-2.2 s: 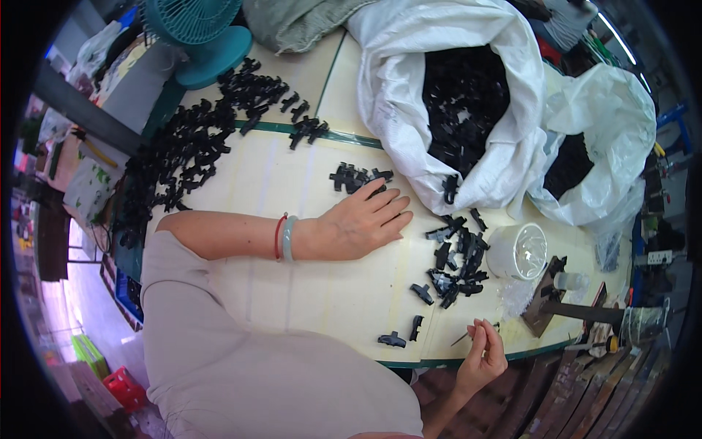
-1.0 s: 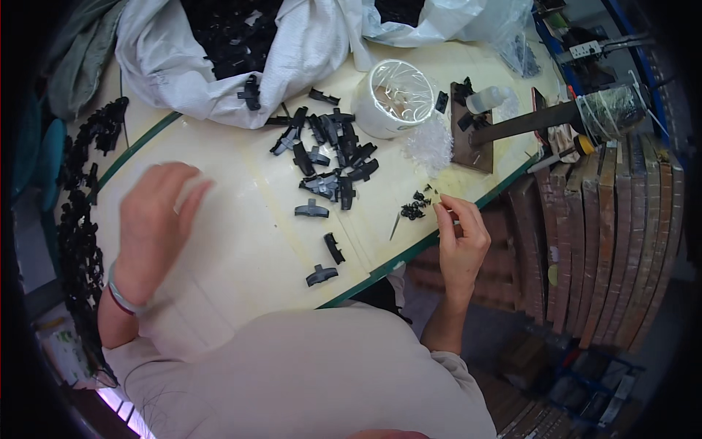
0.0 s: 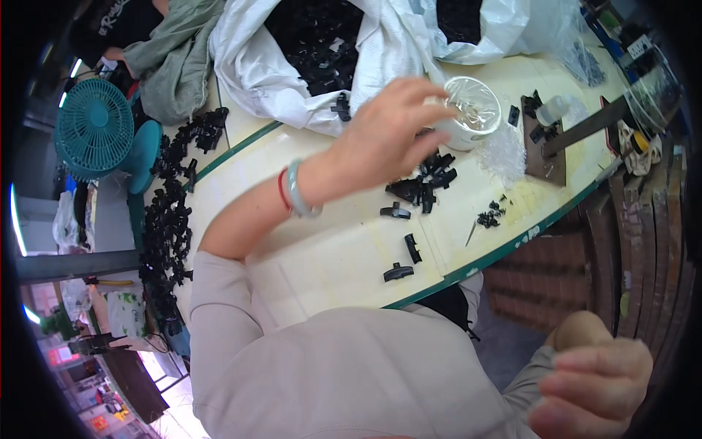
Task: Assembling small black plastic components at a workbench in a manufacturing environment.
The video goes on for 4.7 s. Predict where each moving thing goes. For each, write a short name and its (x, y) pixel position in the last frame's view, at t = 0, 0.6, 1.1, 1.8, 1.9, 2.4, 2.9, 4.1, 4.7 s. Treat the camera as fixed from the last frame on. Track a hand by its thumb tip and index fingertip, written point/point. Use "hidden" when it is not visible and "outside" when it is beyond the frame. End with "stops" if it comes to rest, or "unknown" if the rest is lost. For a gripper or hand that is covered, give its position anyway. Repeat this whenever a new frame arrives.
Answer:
handful of small black pins: hidden hidden hidden outside outside (463, 3) (448, 28) (489, 215) (485, 213)
left hand: (441, 131)/(450, 108) (453, 24)/outside (449, 8)/(445, 5) outside outside outside (480, 1)/(472, 16) (492, 174)/(503, 197) (488, 172)/(505, 205)
right hand: outside/(508, 430) outside/(606, 416) unknown

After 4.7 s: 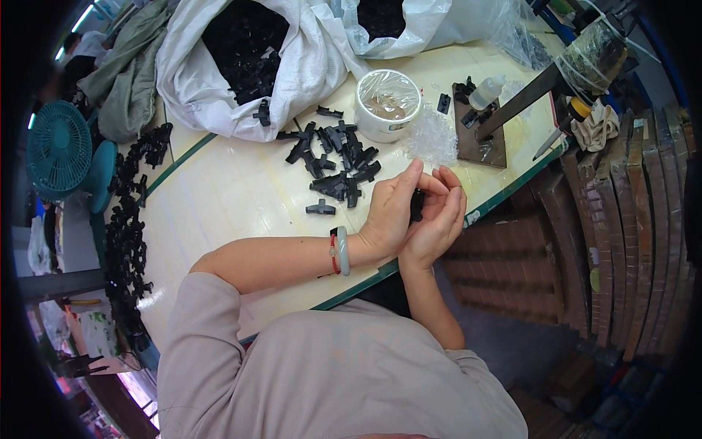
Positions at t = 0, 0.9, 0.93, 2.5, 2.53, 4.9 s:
left hand: (415, 163)/(439, 195) (377, 246)/(378, 230) (373, 252)/(376, 237) (391, 232)/(394, 224) (390, 229)/(394, 221) unknown
right hand: (459, 191)/(443, 170) (475, 206)/(464, 185) (471, 208)/(465, 188) (373, 247)/(370, 225) (372, 247)/(370, 224) (379, 260)/(370, 258)

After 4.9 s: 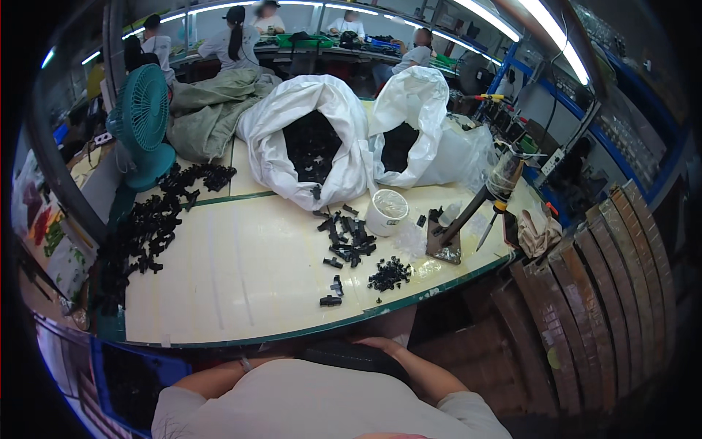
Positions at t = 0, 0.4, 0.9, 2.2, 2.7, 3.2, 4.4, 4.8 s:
right hand: (347, 351)/(339, 349) (343, 343)/(334, 341) (345, 335)/(335, 332) (355, 349)/(353, 350) (370, 353)/(370, 350) (343, 339)/(342, 339) (402, 335)/(402, 331) (413, 295)/(417, 286)

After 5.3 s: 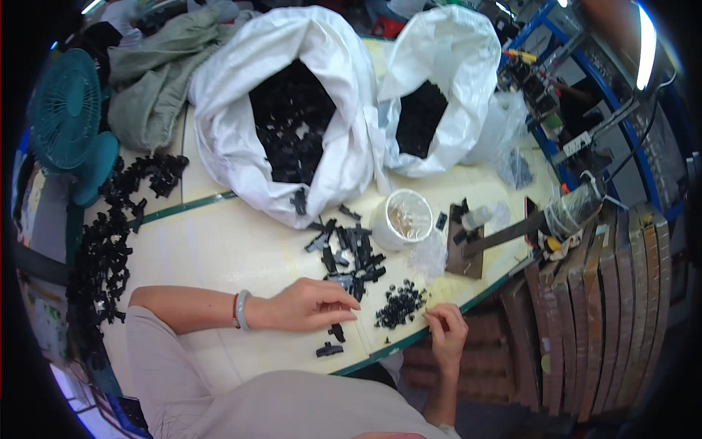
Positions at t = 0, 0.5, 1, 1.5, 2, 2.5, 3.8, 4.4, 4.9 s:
black plastic clip: (338, 333) (338, 333) (338, 333) (338, 333) (338, 333) (338, 333) (343, 310) (343, 293) (342, 295)
small black pin: hidden (354, 326) (350, 320) (347, 297) (355, 301) (422, 272) (428, 234) (354, 289) (348, 286)
left hand: (350, 320)/(355, 310) (350, 321)/(354, 325) (346, 319)/(351, 323) (340, 299)/(349, 301) (343, 297)/(351, 304) (336, 311)/(344, 293) (334, 313)/(345, 302) (337, 289)/(354, 279) (336, 291)/(350, 282)
right hand: (427, 317)/(431, 314) (366, 339)/(357, 329) (359, 334)/(353, 323) (352, 309)/(352, 300) (359, 308)/(362, 297) (420, 279)/(423, 270) (428, 241)/(428, 228) (358, 295)/(361, 280) (354, 295)/(353, 281)

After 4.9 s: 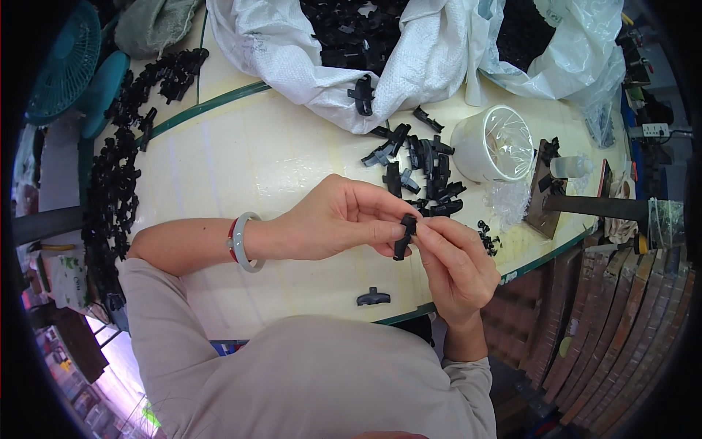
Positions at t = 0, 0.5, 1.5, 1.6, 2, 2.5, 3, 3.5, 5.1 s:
black plastic clip: (405, 236) (349, 211) (255, 157) stops
black plastic clip: (391, 235) (391, 235) (391, 235) (391, 235) (392, 236) (393, 237) (395, 236) (397, 236) (280, 173)
small black pin: (415, 224) (357, 200) (262, 152) stops
small black pin: hidden hidden (400, 280) (404, 261) (405, 242) (515, 153) (509, 156) (444, 231) (293, 166)
left hand: (397, 230)/(417, 217) (337, 203)/(351, 189) (387, 287)/(403, 270) (389, 273)/(400, 259) (395, 241)/(393, 247) (377, 246)/(378, 236) (372, 248)/(391, 241) (393, 237)/(414, 219) (266, 174)/(271, 155)
right hand: (419, 237)/(425, 221) (500, 234)/(510, 218) (408, 273)/(412, 263) (403, 265)/(413, 252) (404, 252)/(412, 235) (517, 168)/(522, 156) (518, 167)/(519, 156) (444, 239)/(452, 224) (487, 228)/(491, 218)

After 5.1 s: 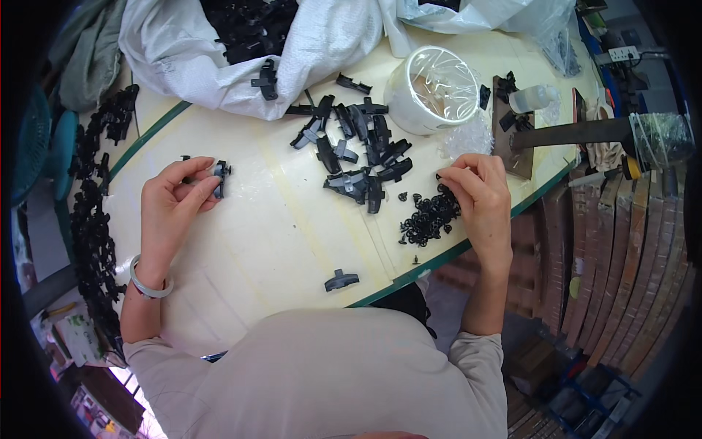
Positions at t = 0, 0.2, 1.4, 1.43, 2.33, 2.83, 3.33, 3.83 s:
black plastic clip: (341, 280) (341, 280) (341, 280) (341, 280) (362, 266) (354, 223) (360, 199) (361, 203)
small black pin: (439, 176) (443, 173) (360, 225) (361, 224) (438, 83) (435, 155) (375, 204) (367, 199)
left hand: (213, 183)/(214, 164) (204, 181)/(201, 160) (359, 229)/(360, 229) (360, 227)/(361, 228) (362, 287)/(359, 268) (357, 227)/(375, 169) (347, 202)/(364, 190) (349, 208)/(362, 199)
right hand: (451, 182)/(452, 170) (453, 177)/(455, 169) (375, 233)/(374, 216) (374, 231)/(373, 215) (456, 96)/(454, 84) (458, 165)/(458, 148) (389, 212)/(391, 199) (379, 212)/(382, 193)

